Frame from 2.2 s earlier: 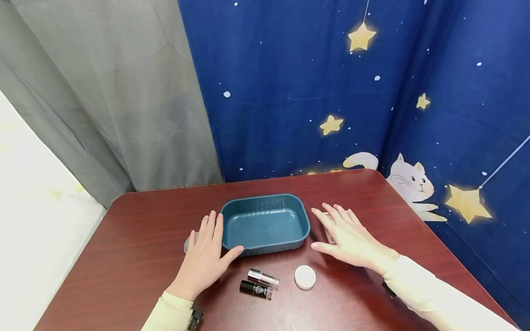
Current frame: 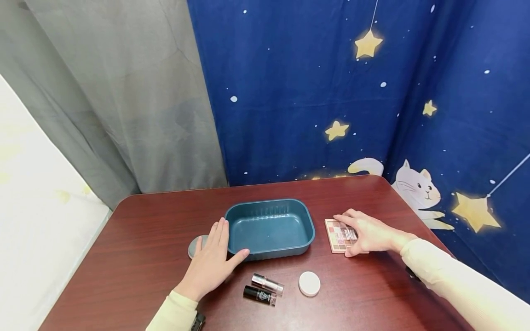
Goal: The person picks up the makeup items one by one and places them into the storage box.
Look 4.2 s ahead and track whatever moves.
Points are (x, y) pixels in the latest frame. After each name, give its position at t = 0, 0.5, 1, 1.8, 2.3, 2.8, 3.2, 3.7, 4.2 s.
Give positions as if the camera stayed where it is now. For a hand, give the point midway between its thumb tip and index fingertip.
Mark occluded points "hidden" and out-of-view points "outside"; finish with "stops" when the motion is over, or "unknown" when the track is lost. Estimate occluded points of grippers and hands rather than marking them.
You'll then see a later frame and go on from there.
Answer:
eyeshadow palette: (344, 235) (344, 231) (341, 223) (331, 210) (319, 209) (304, 208) (297, 210) (293, 213) (290, 215)
right hand: (335, 236) (335, 232) (333, 225) (322, 213) (309, 210) (295, 210) (288, 211) (283, 214) (278, 218)

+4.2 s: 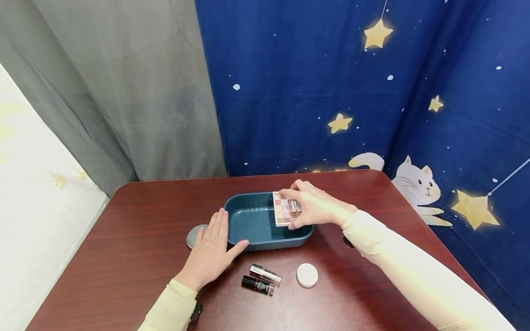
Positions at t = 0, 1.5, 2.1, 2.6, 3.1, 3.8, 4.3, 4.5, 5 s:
eyeshadow palette: (291, 209) (283, 218) (283, 222) stops
right hand: (279, 211) (272, 222) (272, 225) (272, 226) (271, 227) (269, 224) (272, 221) (275, 224) (283, 235)

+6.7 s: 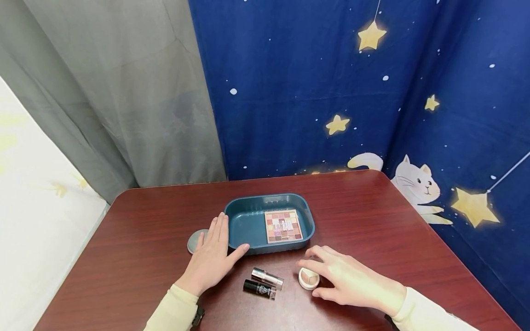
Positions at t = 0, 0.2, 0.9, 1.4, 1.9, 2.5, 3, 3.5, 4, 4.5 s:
small round white concealer pot: (309, 278) (309, 278) (309, 279) (310, 280) (308, 276) (303, 269) (297, 259) (290, 249) (285, 240) (281, 229)
right hand: (299, 281) (300, 284) (299, 287) (300, 287) (299, 284) (295, 276) (289, 266) (283, 254) (279, 245) (273, 231)

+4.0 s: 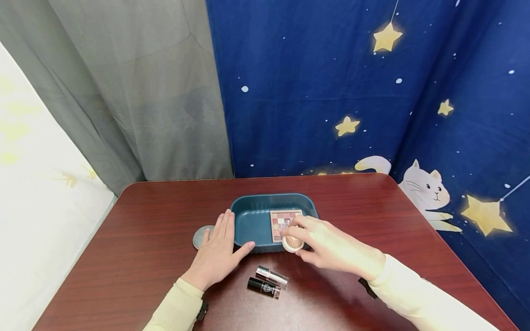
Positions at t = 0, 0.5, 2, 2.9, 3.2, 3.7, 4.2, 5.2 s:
small round white concealer pot: (292, 240) (288, 229) (269, 223) (262, 233) stops
right hand: (286, 245) (280, 230) (261, 227) (253, 235) (254, 238) (253, 239) (254, 240) (254, 233)

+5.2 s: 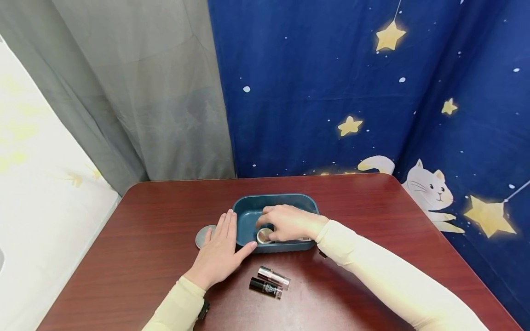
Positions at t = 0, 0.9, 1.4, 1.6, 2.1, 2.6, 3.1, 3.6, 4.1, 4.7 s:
right hand: (256, 233) (269, 223) (281, 221) (286, 220) (299, 214) (304, 214) unknown

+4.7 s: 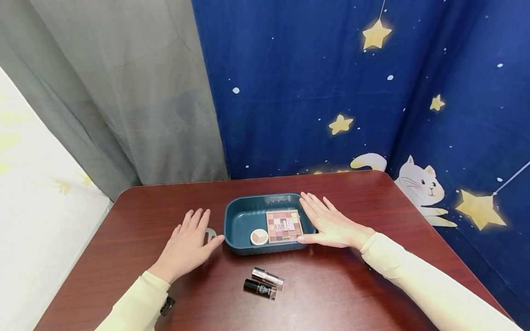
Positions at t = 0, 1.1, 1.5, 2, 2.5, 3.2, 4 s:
round silver compact mirror: (205, 240) (205, 240) (205, 240) (204, 238) (205, 236) (205, 226) (211, 219)
left hand: (210, 224) (205, 240) (204, 239) (201, 235) (201, 235) (201, 226) (208, 218)

